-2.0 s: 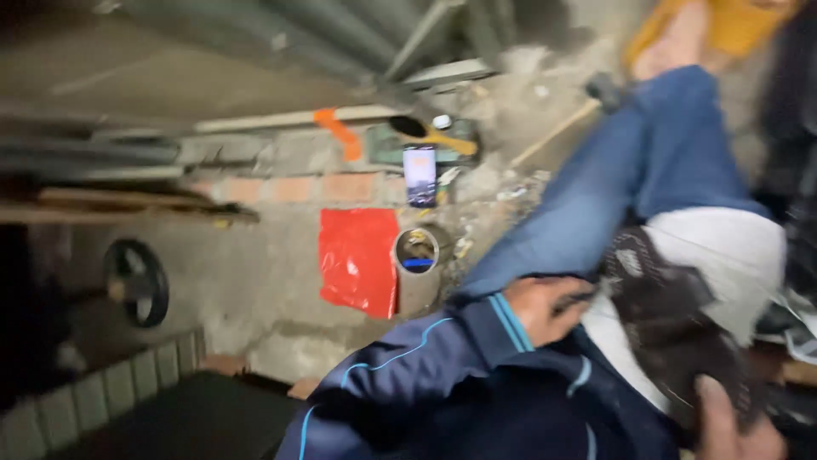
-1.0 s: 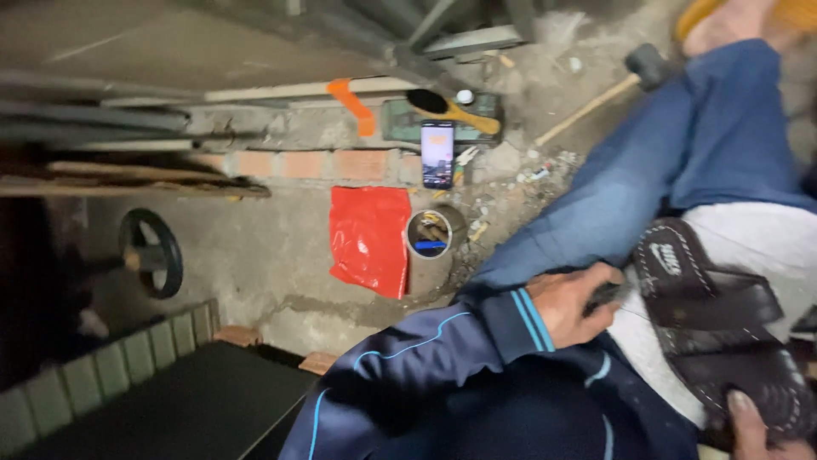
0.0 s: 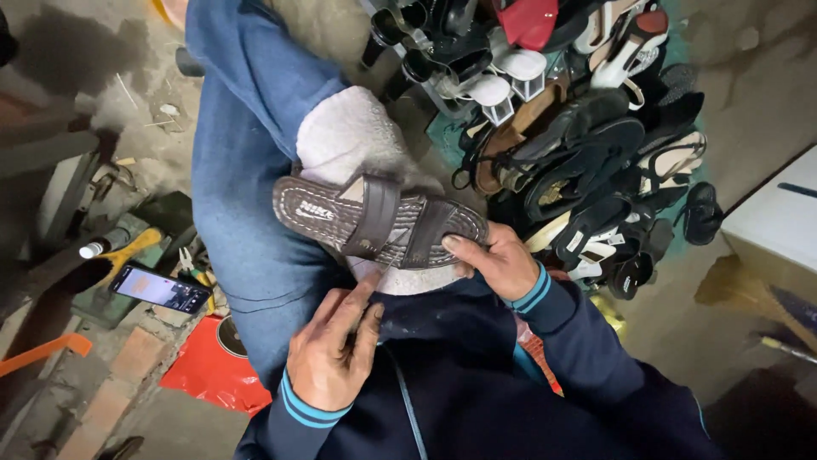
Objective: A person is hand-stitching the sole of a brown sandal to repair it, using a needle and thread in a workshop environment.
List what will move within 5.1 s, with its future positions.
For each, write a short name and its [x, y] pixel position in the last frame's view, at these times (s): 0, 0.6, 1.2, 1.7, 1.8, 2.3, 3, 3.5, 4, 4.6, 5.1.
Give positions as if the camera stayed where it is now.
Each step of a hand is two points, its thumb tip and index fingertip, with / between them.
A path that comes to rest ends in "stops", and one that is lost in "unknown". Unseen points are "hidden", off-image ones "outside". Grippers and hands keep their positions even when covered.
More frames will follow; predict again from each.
brown sandal: [380, 224] [380, 220] [374, 225] [372, 223] [372, 223] [370, 249] [375, 250] [319, 269] [331, 279] [337, 276] [339, 277]
stitching awl needle: [364, 304] [394, 269] hidden hidden hidden [334, 306] hidden hidden [355, 288] [366, 284] [365, 285]
left hand: [375, 311]/[374, 275] [397, 289]/[396, 253] [398, 292]/[399, 257] [403, 295]/[400, 256] [401, 297]/[398, 256] [349, 309]/[359, 278] [377, 289]/[376, 263] [321, 309]/[320, 308] [323, 322]/[330, 287] [335, 316]/[337, 286] [339, 310]/[339, 288]
right hand: [449, 244]/[453, 258] [448, 243]/[462, 268] [448, 243]/[458, 259] [445, 243]/[458, 266] [445, 246]/[455, 265] [418, 291]/[433, 274] [428, 303]/[435, 282] [436, 257]/[454, 262] [394, 293]/[397, 294] [430, 317]/[426, 326] [389, 288]/[379, 276]

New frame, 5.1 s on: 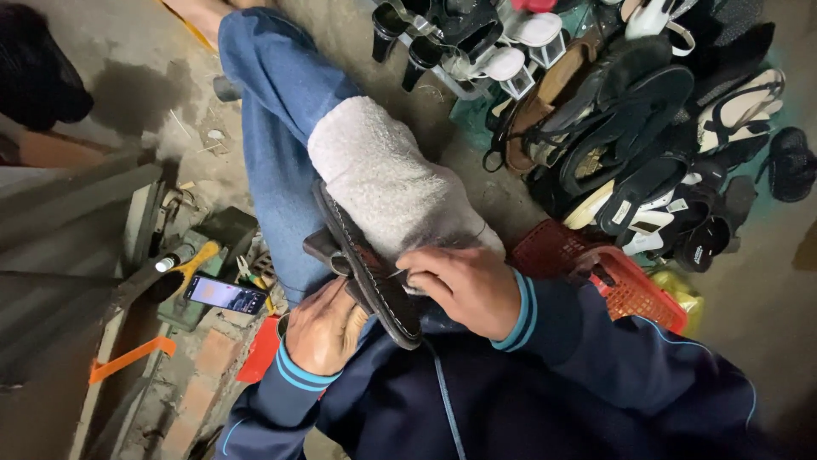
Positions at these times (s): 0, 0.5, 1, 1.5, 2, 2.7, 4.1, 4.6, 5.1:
brown sandal: [365, 268] [353, 277] [354, 285] [336, 296] [400, 215] [399, 205] [409, 200] [403, 214] [403, 216]
stitching awl needle: [393, 275] [309, 317] [297, 351] [318, 321] [343, 286] [394, 266] [361, 291] hidden hidden
left hand: [369, 300]/[369, 279] [337, 318]/[306, 333] [315, 333]/[303, 357] [307, 322]/[336, 346] [365, 274]/[369, 274] [417, 261]/[410, 269] [344, 313]/[379, 297] unknown
right hand: [412, 275]/[402, 264] [387, 300]/[371, 275] [425, 323]/[407, 332] [355, 384]/[342, 315] [461, 208]/[473, 229] [452, 199]/[476, 212] [455, 206]/[484, 227] [445, 229]/[445, 227] [443, 236]/[440, 215]

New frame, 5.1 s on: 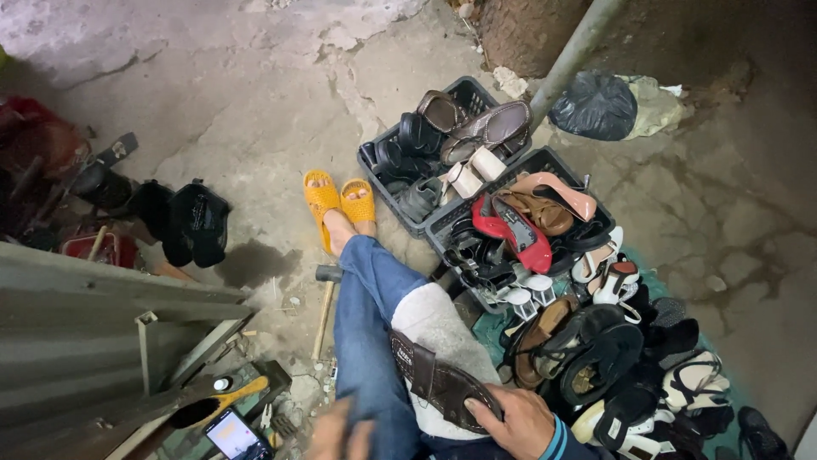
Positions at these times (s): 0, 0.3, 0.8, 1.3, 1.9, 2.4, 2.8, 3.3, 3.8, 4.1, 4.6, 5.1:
brown sandal: [440, 381] [442, 385] [434, 395] [434, 393] [417, 394] [433, 390] [435, 385] [447, 374] [449, 372] [445, 382] [457, 372] [444, 384]
left hand: [368, 424]/[354, 396] [439, 440]/[442, 429] [428, 442]/[444, 425] [438, 440]/[457, 423] [440, 446]/[455, 426] [429, 436]/[444, 424] [427, 432]/[428, 405] [437, 437]/[435, 405] [458, 426]/[454, 394] [475, 443]/[477, 406] [433, 427]/[436, 398] [426, 438]/[428, 409]
right hand: [471, 401]/[467, 389] [473, 414]/[477, 419] [627, 339]/[632, 368] [472, 410]/[477, 420] [452, 430]/[459, 428] [475, 420]/[501, 425] [485, 407]/[486, 394] [503, 391]/[494, 367] [500, 396]/[490, 357] [504, 396]/[491, 370] [493, 399]/[503, 352] [470, 424]/[476, 375]

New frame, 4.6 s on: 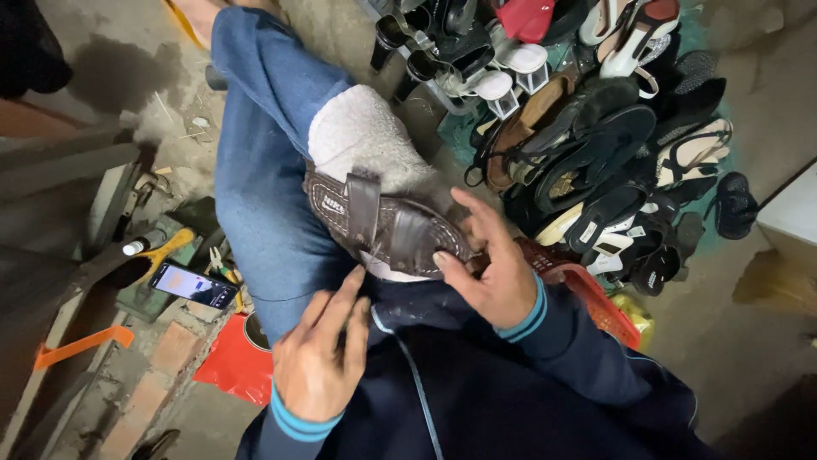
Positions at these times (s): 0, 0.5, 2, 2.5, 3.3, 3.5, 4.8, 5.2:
brown sandal: [389, 227] [370, 249] [381, 230] [372, 236] [374, 229] [373, 218] [342, 247] [340, 248]
left hand: [358, 303]/[359, 269] [348, 321]/[346, 288] [374, 283]/[379, 268] [363, 287]/[371, 270] [378, 272]/[378, 237] [380, 259]/[393, 239] [353, 264]/[357, 249] [353, 266]/[359, 253]
right hand: [439, 255]/[455, 192] [407, 292]/[413, 233] [433, 259]/[436, 226] [404, 261]/[420, 265] [401, 255]/[405, 240] [401, 249]/[408, 229] [398, 246]/[391, 219] [408, 275]/[398, 278]

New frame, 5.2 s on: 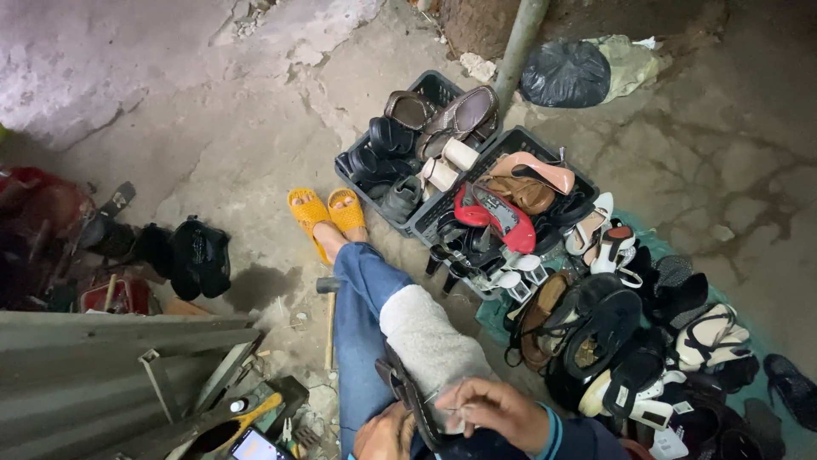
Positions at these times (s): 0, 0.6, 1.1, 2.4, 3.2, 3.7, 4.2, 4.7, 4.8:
left hand: [419, 407]/[423, 402] [418, 411]/[422, 408] [417, 411]/[421, 406] [419, 411]/[421, 412] [425, 414]/[429, 406] [417, 422]/[379, 459] [419, 418]/[396, 452] outside outside
right hand: [462, 407]/[455, 410] [448, 395]/[437, 388] [444, 396]/[434, 386] [456, 394]/[441, 363] [451, 398]/[437, 369] [429, 415]/[410, 393] [428, 417]/[409, 399] [448, 422]/[438, 419] [457, 426]/[448, 430]

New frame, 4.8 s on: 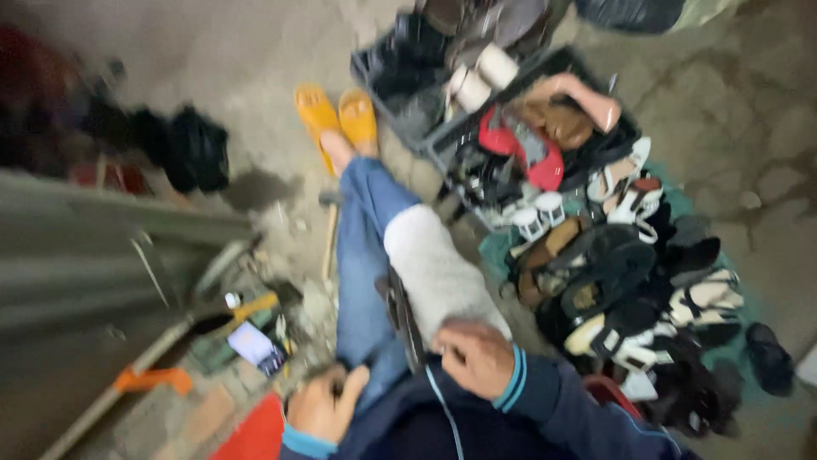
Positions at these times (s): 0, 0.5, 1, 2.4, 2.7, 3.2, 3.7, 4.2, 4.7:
brown sandal: [402, 319] [397, 310] [394, 303] [403, 313] [404, 310] [404, 316] [401, 312] [398, 305] [424, 293]
stitching awl needle: hidden [357, 371] hidden [373, 372] [364, 356] [377, 365] [364, 358] [383, 353] [445, 332]
left hand: [364, 372]/[345, 398] [375, 353]/[360, 387] [381, 365]/[368, 381] [401, 352]/[388, 372] [384, 335]/[371, 358] [386, 361]/[397, 351] [378, 344]/[377, 334] [399, 339]/[395, 319] [455, 323]/[458, 297]
right hand: [448, 347]/[439, 349] [408, 350]/[392, 325] [393, 340]/[389, 342] [429, 333]/[443, 343] [438, 326]/[427, 330] [449, 339]/[447, 354] [415, 351]/[410, 336] [415, 350]/[410, 341] [461, 325]/[449, 321]

